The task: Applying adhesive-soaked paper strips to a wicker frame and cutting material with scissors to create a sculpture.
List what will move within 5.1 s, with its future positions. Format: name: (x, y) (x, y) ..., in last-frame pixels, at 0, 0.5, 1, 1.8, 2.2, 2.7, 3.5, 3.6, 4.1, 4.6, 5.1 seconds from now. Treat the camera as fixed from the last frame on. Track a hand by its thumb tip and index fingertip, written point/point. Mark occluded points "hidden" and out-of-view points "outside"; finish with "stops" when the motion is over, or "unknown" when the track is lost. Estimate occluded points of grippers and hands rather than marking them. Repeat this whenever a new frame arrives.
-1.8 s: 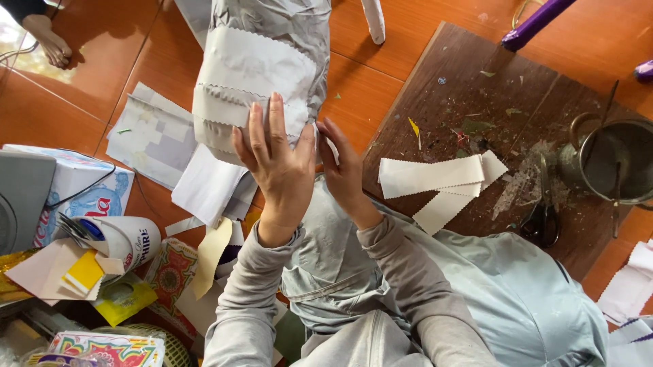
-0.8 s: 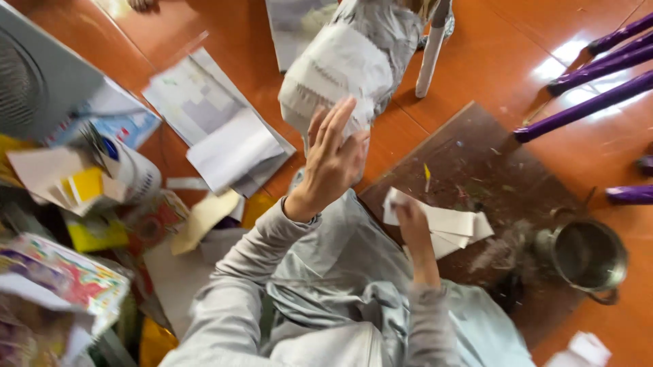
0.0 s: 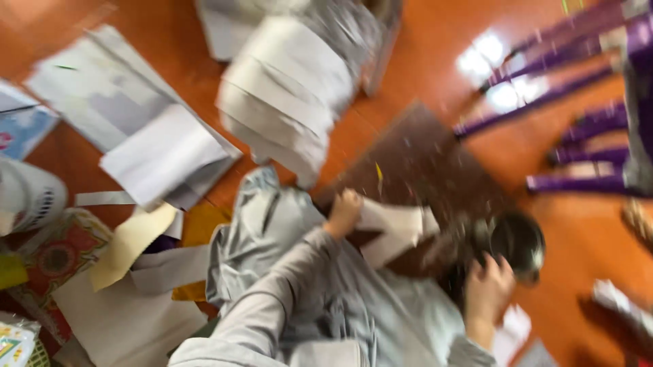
white serrated paper strip: (391, 218) (395, 207) (386, 211) (378, 199) (371, 201) (403, 223) (370, 204) stops
white serrated paper strip: hidden hidden (396, 226) (441, 260) stops
thin glue applicator stick: (510, 260) (510, 260) (510, 260) (510, 260) (510, 260) (510, 260) (510, 260) (510, 260) (513, 253) (493, 257) (500, 249)
left hand: (363, 216)/(359, 199) (371, 216)/(367, 204) (360, 227)/(374, 217) (366, 214)/(362, 208) (366, 221)/(370, 210) (378, 212)/(380, 224) (364, 219)/(370, 207) stops
right hand: (475, 261)/(484, 254) (365, 232)/(374, 221) (390, 234)/(390, 230) (464, 275)/(471, 281) (379, 250)/(379, 230) (404, 247)/(404, 242) (486, 266)/(505, 263) (482, 269)/(502, 262) (499, 259)/(503, 257) (476, 273)/(485, 267) (496, 251)/(499, 246)

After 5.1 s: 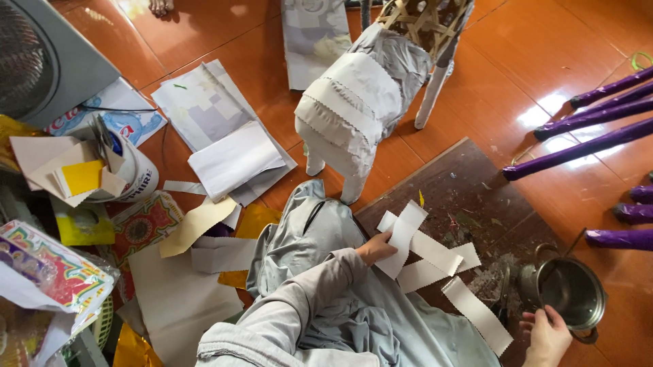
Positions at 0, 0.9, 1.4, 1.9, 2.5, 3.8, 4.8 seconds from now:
white serrated paper strip: (402, 239) (413, 225) (408, 223) (415, 234) (411, 242) (412, 232) (407, 239)
thin glue applicator stick: (541, 301) (533, 311) (559, 333) (492, 283) (424, 233) hidden hidden
left hand: (396, 249)/(399, 239) (407, 238)/(416, 231) (400, 247)/(403, 229) (402, 249)/(408, 229) (402, 255)/(406, 246) (399, 243)/(406, 249) (395, 267)/(404, 258)
right hand: (540, 309)/(544, 305) (517, 344)/(510, 336) (529, 350)/(526, 354) (494, 321)/(483, 315) (434, 268)/(435, 250) (428, 335)/(434, 313) (424, 261)/(425, 244)

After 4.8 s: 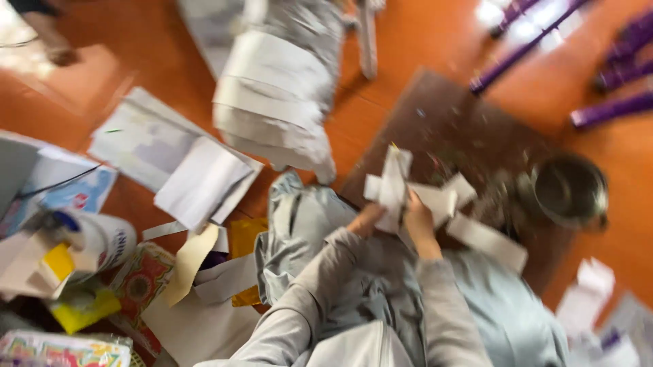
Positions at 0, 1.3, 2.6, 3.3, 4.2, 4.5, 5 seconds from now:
white serrated paper strip: (393, 189) (441, 222) (373, 194) (277, 45) (281, 54) (264, 14) hidden
left hand: (390, 219)/(396, 208) (370, 192)/(361, 180) (334, 190)/(334, 177) (217, 0)/(232, 29) (229, 42)/(250, 62) (223, 113)/(250, 122) (338, 172)/(346, 175)
right hand: (415, 204)/(411, 187) (465, 224)/(468, 223) (385, 206)/(387, 184) (327, 67)/(322, 76) (311, 90)/(327, 57) (358, 136)/(369, 116) (427, 201)/(429, 193)

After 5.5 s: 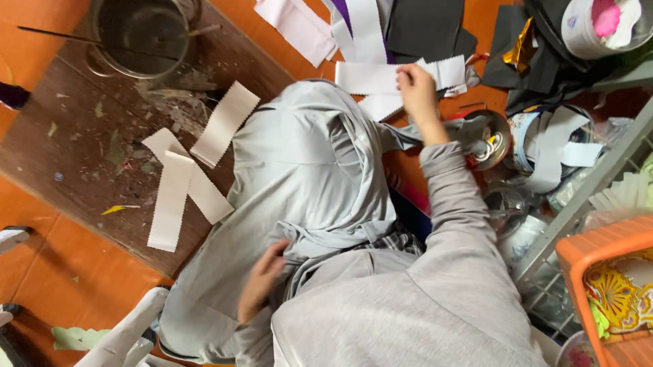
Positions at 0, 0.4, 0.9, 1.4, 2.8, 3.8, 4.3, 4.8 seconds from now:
left hand: (278, 259)/(285, 247) (314, 257)/(313, 252) (257, 237)/(265, 234) (261, 225)/(260, 228) (263, 228)/(263, 230) (261, 229)/(255, 222) (254, 223)/(251, 217) (251, 222)/(249, 216)
right hand: (399, 72)/(396, 70) (394, 86)/(394, 83) (364, 26)/(367, 12) (367, 9)/outside outside outside outside outside

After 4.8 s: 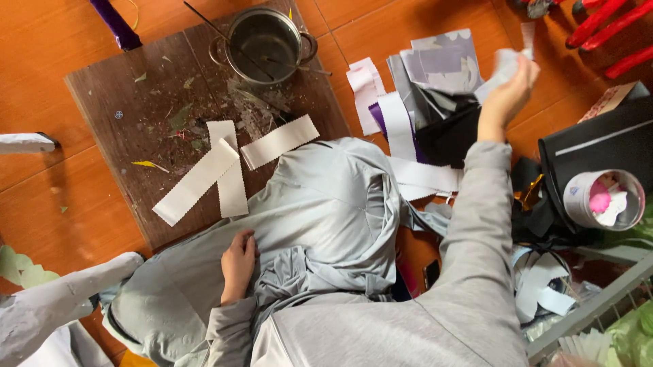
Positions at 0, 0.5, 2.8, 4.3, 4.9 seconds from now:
grey patterned paper sheet: (508, 69) (526, 72) (254, 254) (225, 227) (229, 239)
grey patterned paper sheet: (447, 63) (451, 64) hidden (378, 121) (378, 121)
left hand: (252, 238)/(253, 232) (255, 237)/(256, 231) (229, 294)/(225, 254) (193, 273)/(171, 262) (194, 269)/(183, 264)
right hand: (510, 75)/(513, 58) (508, 90)/(512, 74) unknown

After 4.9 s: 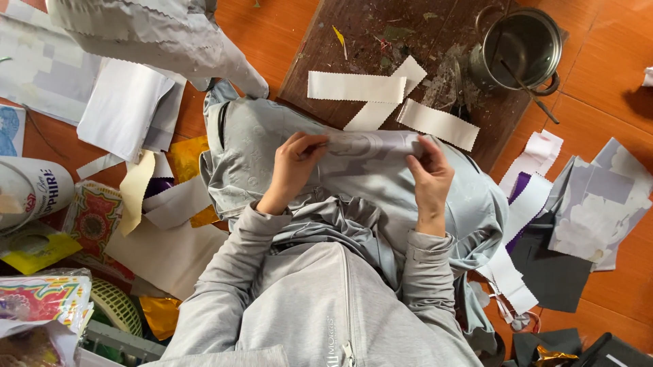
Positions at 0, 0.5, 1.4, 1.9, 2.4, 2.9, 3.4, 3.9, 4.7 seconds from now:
white serrated paper strip: (438, 124) (438, 124) (438, 124) (441, 132) (451, 132) (461, 113) (464, 102) stops
grey patterned paper sheet: (369, 158) (371, 152) (362, 139) (363, 143) (362, 148) (363, 149) (364, 144) (369, 117) (357, 88)
black-handled scissors: hidden hidden hidden hidden (474, 109) (473, 118) (473, 126) (508, 130) (361, 190)
left hand: (324, 149)/(324, 138) (337, 149)/(334, 118) (334, 143)/(337, 137) (332, 148)/(336, 135) (334, 154)/(339, 141) (333, 154)/(338, 140) (334, 150)/(338, 137) (336, 133)/(340, 120) (319, 111)/(320, 94)
right hand: (411, 155)/(422, 140) (418, 143)/(419, 139) (431, 145)/(439, 123) (471, 117)/(472, 111) (463, 130)/(475, 134) (469, 116)/(478, 104) (462, 141)/(488, 119) (517, 151)/(531, 123) (348, 225)/(356, 181)

